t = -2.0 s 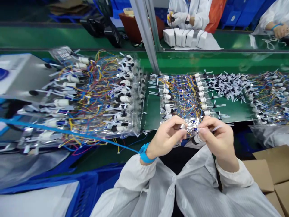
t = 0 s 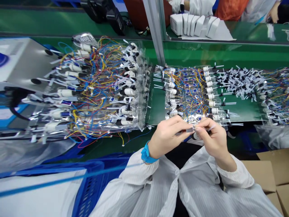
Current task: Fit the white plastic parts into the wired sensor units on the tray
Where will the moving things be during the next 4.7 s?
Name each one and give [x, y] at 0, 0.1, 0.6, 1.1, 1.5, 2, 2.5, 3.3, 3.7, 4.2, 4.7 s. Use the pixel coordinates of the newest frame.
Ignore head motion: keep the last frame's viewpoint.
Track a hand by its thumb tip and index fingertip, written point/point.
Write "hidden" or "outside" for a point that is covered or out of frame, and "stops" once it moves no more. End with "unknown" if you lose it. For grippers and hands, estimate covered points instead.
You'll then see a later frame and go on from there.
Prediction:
white cylindrical unit with tubes and wires: [202, 130] [202, 130] [203, 133] [204, 130] [200, 123] [187, 85] [165, 107] [164, 85] [172, 86] [171, 97] [172, 97]
small blue and silver wired sensor: [190, 129] [190, 130] [193, 131] [193, 129] [188, 122] [180, 62] [178, 86] [180, 44] [179, 66] [181, 95] hidden
left hand: [194, 131]/[193, 128] [194, 131]/[194, 129] [194, 132]/[196, 130] [196, 130]/[197, 127] [192, 123]/[192, 118] [176, 87]/[173, 76] [162, 77]/[176, 83] [133, 13]/[157, 39] [166, 74]/[171, 78] [166, 95]/[169, 94] [170, 94]/[168, 92]
right hand: [195, 127]/[195, 130] [196, 129]/[195, 131] [196, 129]/[195, 131] [198, 127]/[199, 131] [194, 122]/[194, 124] [194, 42]/[184, 67] unknown

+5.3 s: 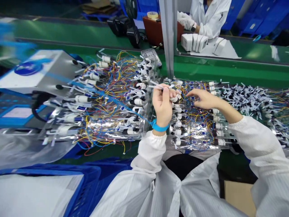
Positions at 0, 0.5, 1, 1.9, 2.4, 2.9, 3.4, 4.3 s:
white cylindrical unit with tubes and wires: [173, 96] [158, 114] [141, 122] [117, 133] [117, 136] [126, 133] [127, 132] [159, 130]
left hand: [166, 87]/[168, 90] [126, 102]/[135, 109] unknown
right hand: [195, 102]/[187, 98] [180, 101]/[177, 99] [188, 91]/[188, 91] [191, 100]/[186, 99] [189, 100]/[187, 98] [190, 99]/[185, 98] [188, 96]/[186, 94] [194, 85]/[192, 84]

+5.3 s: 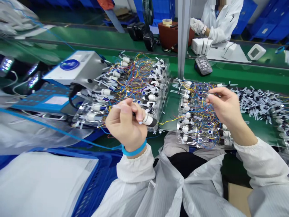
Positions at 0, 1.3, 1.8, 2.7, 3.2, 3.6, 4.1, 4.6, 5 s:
white cylindrical unit with tubes and wires: [147, 120] [183, 133] [186, 133] [190, 135] [221, 111] [202, 103] [191, 99] [185, 101] [186, 101]
small blue and silver wired sensor: [210, 95] [196, 129] [195, 129] [198, 129] [226, 88] [209, 86] [188, 86] [194, 98] [195, 101]
left hand: [131, 104]/[135, 103] [193, 130]/[194, 131] [191, 128]/[193, 129] [194, 131]/[196, 132] [190, 105]/[191, 101] [185, 115]/[188, 113] [183, 115]/[186, 112] [185, 100]/[179, 90] [187, 102]/[188, 97]
right hand: [207, 97]/[210, 94] [196, 132]/[195, 131] [194, 132]/[192, 131] [196, 133]/[197, 133] [244, 70]/[241, 79] [216, 75]/[219, 80] [187, 78]/[193, 80] [195, 96]/[197, 98] [198, 104]/[199, 103]

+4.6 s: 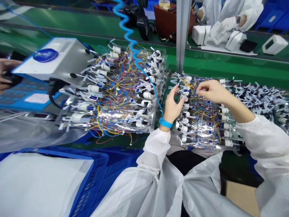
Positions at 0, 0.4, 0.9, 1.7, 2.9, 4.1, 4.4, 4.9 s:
white cylindrical unit with tubes and wires: hidden hidden [185, 93] [185, 93] [176, 92] [139, 108] stops
left hand: [184, 98]/[178, 87] [186, 100]/[188, 95] [186, 99]/[187, 96] [181, 98]/[183, 98] [139, 65]/[160, 80] unknown
right hand: [196, 93]/[198, 96] [198, 102]/[199, 101] [195, 98]/[191, 97] [192, 100]/[191, 102] [206, 75]/[208, 77] [192, 87]/[190, 86] [192, 91]/[190, 89] [192, 92]/[190, 89]

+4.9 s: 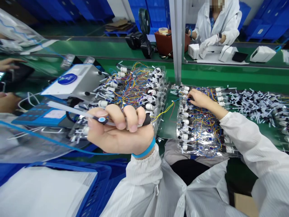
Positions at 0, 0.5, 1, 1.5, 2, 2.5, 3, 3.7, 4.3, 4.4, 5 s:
white cylindrical unit with tubes and wires: [140, 119] [143, 119] [142, 120] [135, 122] [135, 121] [157, 126] [172, 139] [174, 140] [179, 145] [180, 145] [181, 147]
small blue and silver wired sensor: hidden hidden hidden hidden [189, 87] [198, 86] [183, 130] [183, 131] [187, 135] [188, 135] [184, 132]
left hand: [92, 114]/[107, 118] [99, 112]/[112, 118] [98, 112]/[114, 121] [89, 111]/[106, 124] [88, 115]/[109, 121] [159, 115]/[162, 109] [179, 131]/[180, 131] [179, 131]/[180, 132] [184, 137]/[184, 137] [184, 138]/[185, 139] [178, 137]/[176, 129]
right hand: [190, 101]/[188, 98] [190, 100]/[189, 99] [192, 95]/[191, 93] [189, 84]/[188, 83] [184, 86]/[187, 84] [194, 86]/[198, 82] [182, 133]/[182, 130] [182, 134]/[181, 135] [186, 140]/[187, 140] [187, 141]/[187, 141] [184, 135]/[184, 137]

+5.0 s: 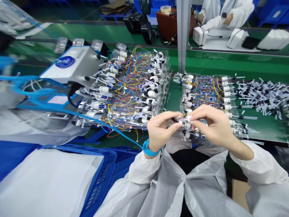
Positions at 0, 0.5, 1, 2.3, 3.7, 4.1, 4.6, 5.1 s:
white cylindrical unit with tubes and wires: [186, 133] [220, 82] [189, 88] [188, 91] [246, 67] [248, 67] [216, 76] [194, 86]
small blue and silver wired sensor: [190, 118] [246, 27] [196, 75] [191, 86] [275, 44] [279, 43] [230, 55] [192, 75]
left hand: [183, 123]/[181, 115] [189, 91]/[191, 92] [190, 95]/[188, 87] [191, 89]/[189, 86] [192, 96]/[194, 96] [192, 96]/[192, 99] [190, 89]/[191, 88] [194, 77]/[190, 80]
right hand: [190, 121]/[189, 122] [236, 39]/[243, 40] [196, 73]/[199, 72] [191, 89]/[193, 90] [279, 45]/[282, 46] [277, 46]/[279, 48] [229, 46]/[227, 58] [190, 80]/[190, 73]

